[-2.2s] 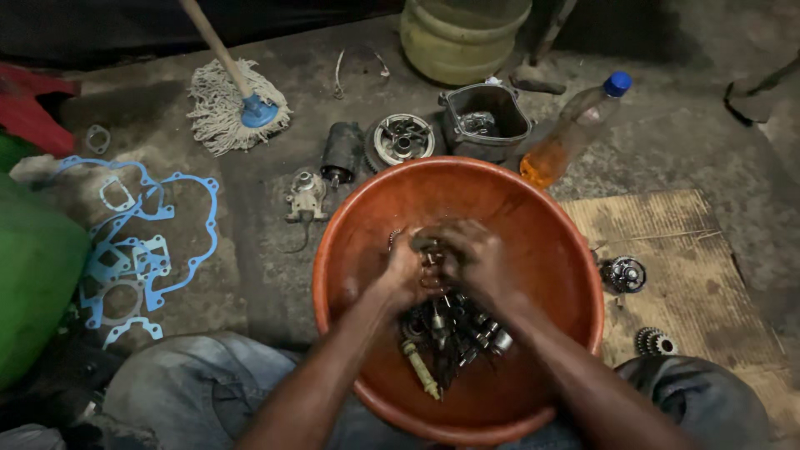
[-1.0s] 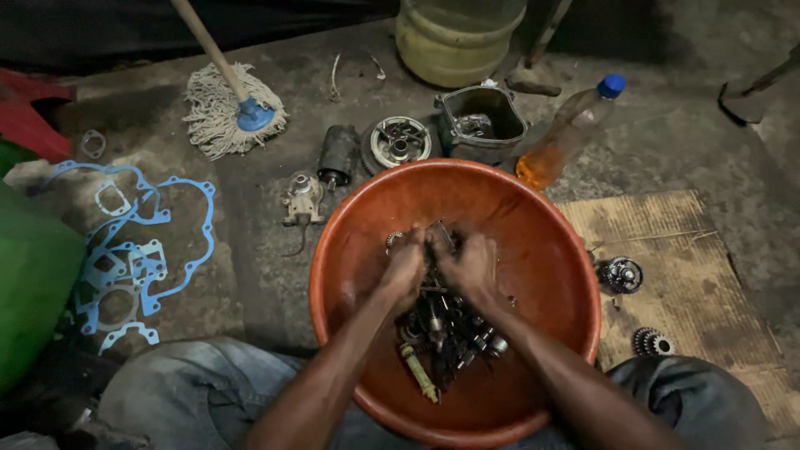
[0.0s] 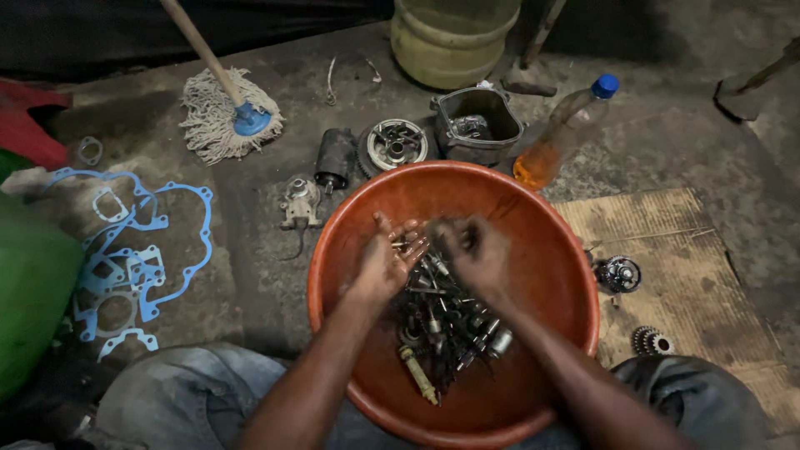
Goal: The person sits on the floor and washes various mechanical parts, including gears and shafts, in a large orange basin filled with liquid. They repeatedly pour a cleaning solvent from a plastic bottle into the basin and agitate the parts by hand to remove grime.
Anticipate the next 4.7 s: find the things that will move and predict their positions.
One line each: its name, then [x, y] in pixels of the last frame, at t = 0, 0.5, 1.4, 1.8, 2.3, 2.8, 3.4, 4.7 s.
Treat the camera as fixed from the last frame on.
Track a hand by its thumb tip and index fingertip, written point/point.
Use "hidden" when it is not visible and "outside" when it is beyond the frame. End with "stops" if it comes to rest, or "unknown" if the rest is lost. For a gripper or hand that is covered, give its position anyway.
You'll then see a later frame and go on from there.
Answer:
dark scrubbing pad: [450, 235] [415, 254] [430, 240] [420, 262] [423, 254] [431, 250] [472, 222] hidden
short thin metal shaft with dark gear end: [401, 244] [404, 247] [408, 252] hidden hidden hidden [404, 246] [420, 253]
left hand: [380, 216]/[413, 226] [410, 222]/[421, 205] [413, 232]/[420, 214] [414, 242]/[433, 229] [419, 237]/[433, 219] [413, 231]/[423, 212] [414, 231]/[426, 223] [417, 231]/[431, 232]
right hand: [441, 231]/[451, 234] [415, 268]/[423, 242] [424, 248]/[437, 226] [428, 278]/[431, 250] [417, 267]/[425, 243] [415, 257]/[435, 232] [458, 224]/[466, 214] [568, 130]/[561, 134]

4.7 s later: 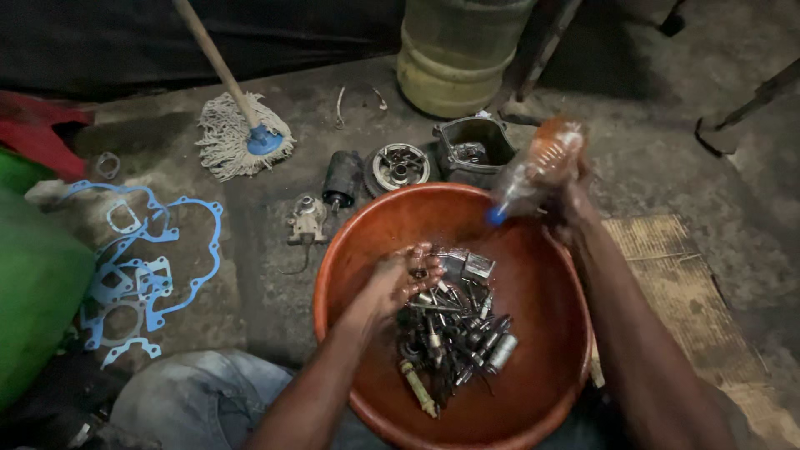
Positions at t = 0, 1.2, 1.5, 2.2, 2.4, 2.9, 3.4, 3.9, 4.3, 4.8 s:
clear plastic bottle with blue cap: [540, 169] [540, 165] [540, 163] [534, 165] [545, 163] [556, 172] [561, 162] [557, 169] stops
left hand: [416, 249]/[429, 250] [418, 251]/[425, 249] [412, 252]/[425, 250] [428, 252]/[429, 247] [430, 252]/[431, 243] [419, 251]/[423, 245] [412, 256]/[412, 246] [442, 254]/[437, 246] [636, 284]/[638, 274] [640, 318]/[636, 300]
right hand: [557, 157]/[551, 161] [503, 211]/[521, 185] [503, 207]/[522, 175] [496, 213]/[520, 171] [500, 211]/[520, 173] [590, 161]/[551, 163] [585, 180]/[541, 186] [558, 210]/[557, 200] [692, 253]/[686, 255] [692, 266]/[701, 273]

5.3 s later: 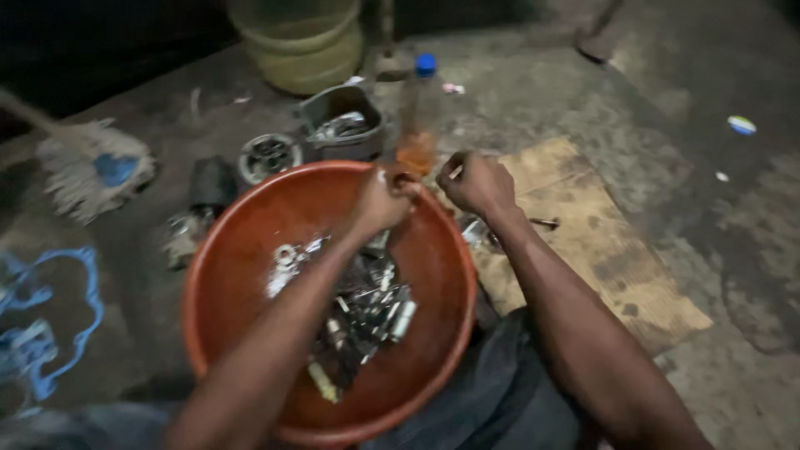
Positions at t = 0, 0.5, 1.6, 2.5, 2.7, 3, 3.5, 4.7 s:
dark scrubbing pad: hidden [354, 236] [366, 230] [367, 230] [365, 233] [311, 230] [303, 238] [305, 236]
long steel shaft with a collar gear: hidden hidden hidden [329, 260] [295, 233] [286, 253] [301, 267] [305, 267]
left hand: [409, 191]/[413, 185] [291, 266]/[294, 260] [380, 299]/[380, 284] [351, 262]/[348, 259] [282, 219]/[292, 221] [274, 218]/[298, 223] [294, 237]/[305, 252] [293, 231]/[309, 245]
right hand: [442, 180]/[451, 173] [356, 251]/[348, 226] [366, 235]/[376, 221] [362, 241]/[375, 234] [358, 243]/[371, 241] [309, 236]/[327, 210] [297, 234]/[313, 220] [306, 244]/[317, 226]

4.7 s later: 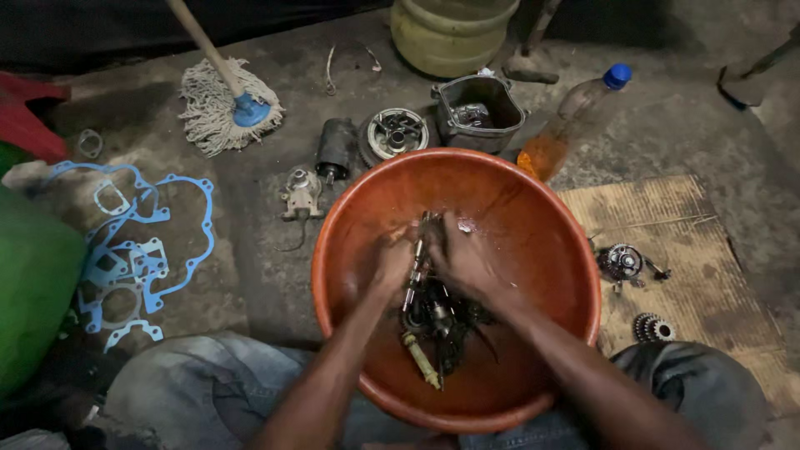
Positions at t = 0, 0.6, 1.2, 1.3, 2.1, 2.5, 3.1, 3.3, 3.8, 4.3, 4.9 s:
dark scrubbing pad: [435, 234] [467, 214] [436, 230] [432, 249] [446, 237] [408, 284] [452, 225] [471, 244] [412, 277] [417, 284] [481, 243]
long steel shaft with a collar gear: [416, 262] [418, 266] [415, 275] [414, 273] [405, 260] [403, 247] [401, 241] [402, 244] [407, 239] [406, 239] [411, 243]
left hand: [414, 225]/[425, 242] [417, 230]/[426, 242] [414, 232]/[423, 248] [415, 231]/[426, 245] [397, 227]/[410, 234] [393, 220]/[412, 225] [392, 213]/[414, 217] [395, 209]/[417, 219] [402, 215]/[415, 216] [404, 214]/[416, 215] [407, 216]/[417, 223]
right hand: [437, 243]/[446, 227] [466, 221]/[480, 207] [433, 232]/[447, 216] [431, 253]/[439, 233] [450, 244]/[459, 223] [407, 277]/[414, 253] [452, 223]/[461, 214] [478, 248]/[486, 229] [408, 277]/[407, 254] [414, 286]/[418, 270] [473, 238]/[488, 224]

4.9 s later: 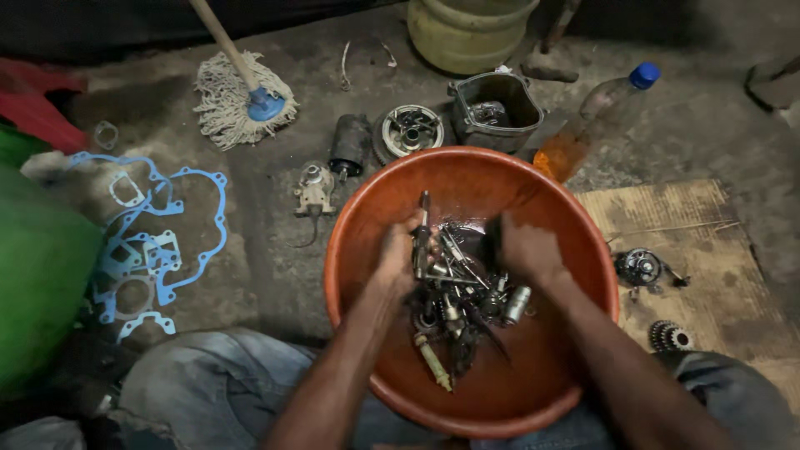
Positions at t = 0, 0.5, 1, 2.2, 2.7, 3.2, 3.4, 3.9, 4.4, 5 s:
dark scrubbing pad: [492, 240] [436, 260] [447, 249] [440, 241] [447, 231] [445, 241] [461, 240] [449, 236] [446, 238] [450, 243]
right hand: [485, 236]/[500, 221] [428, 265]/[434, 240] [436, 252]/[442, 231] [443, 246]/[452, 230] [454, 241]/[460, 223] [453, 253]/[449, 225] [463, 246]/[461, 222] [467, 257]/[459, 219] [457, 240]/[463, 224] [454, 266]/[448, 225]

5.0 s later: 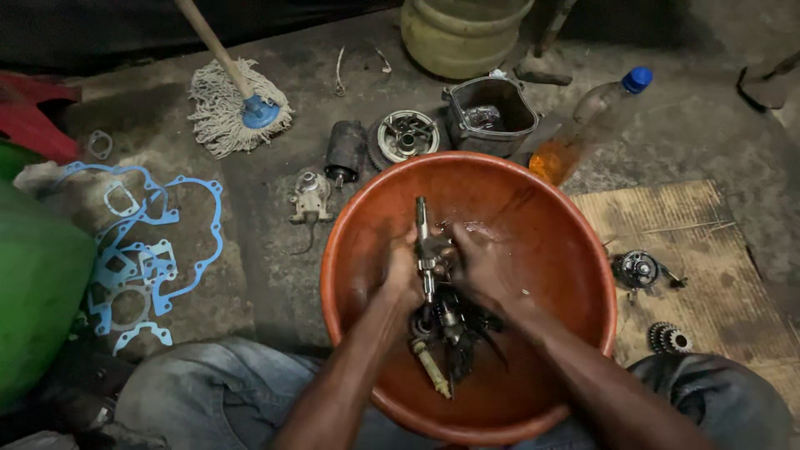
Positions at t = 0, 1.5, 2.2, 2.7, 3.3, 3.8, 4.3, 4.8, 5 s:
dark scrubbing pad: [446, 247] [429, 272] [475, 250] [438, 243] [436, 246] [453, 216] [483, 251] [466, 236] [466, 247]
long steel shaft with a collar gear: [425, 250] [414, 247] [416, 252] [420, 254] [421, 254] [438, 254] [428, 239] [413, 253] [407, 259]
left hand: [413, 224]/[432, 234] [402, 218]/[421, 235] [399, 219]/[426, 232] [405, 223]/[426, 240] [406, 224]/[428, 234] [422, 231]/[432, 233] [431, 226]/[439, 226] [443, 251]/[442, 235] [442, 254]/[442, 242]
right hand: [450, 270]/[444, 229] [432, 261]/[439, 246] [476, 247]/[493, 230] [432, 249]/[439, 234] [433, 245]/[441, 224] [446, 222]/[453, 213] [483, 251]/[493, 240] [465, 245]/[471, 225] [459, 253]/[457, 238]

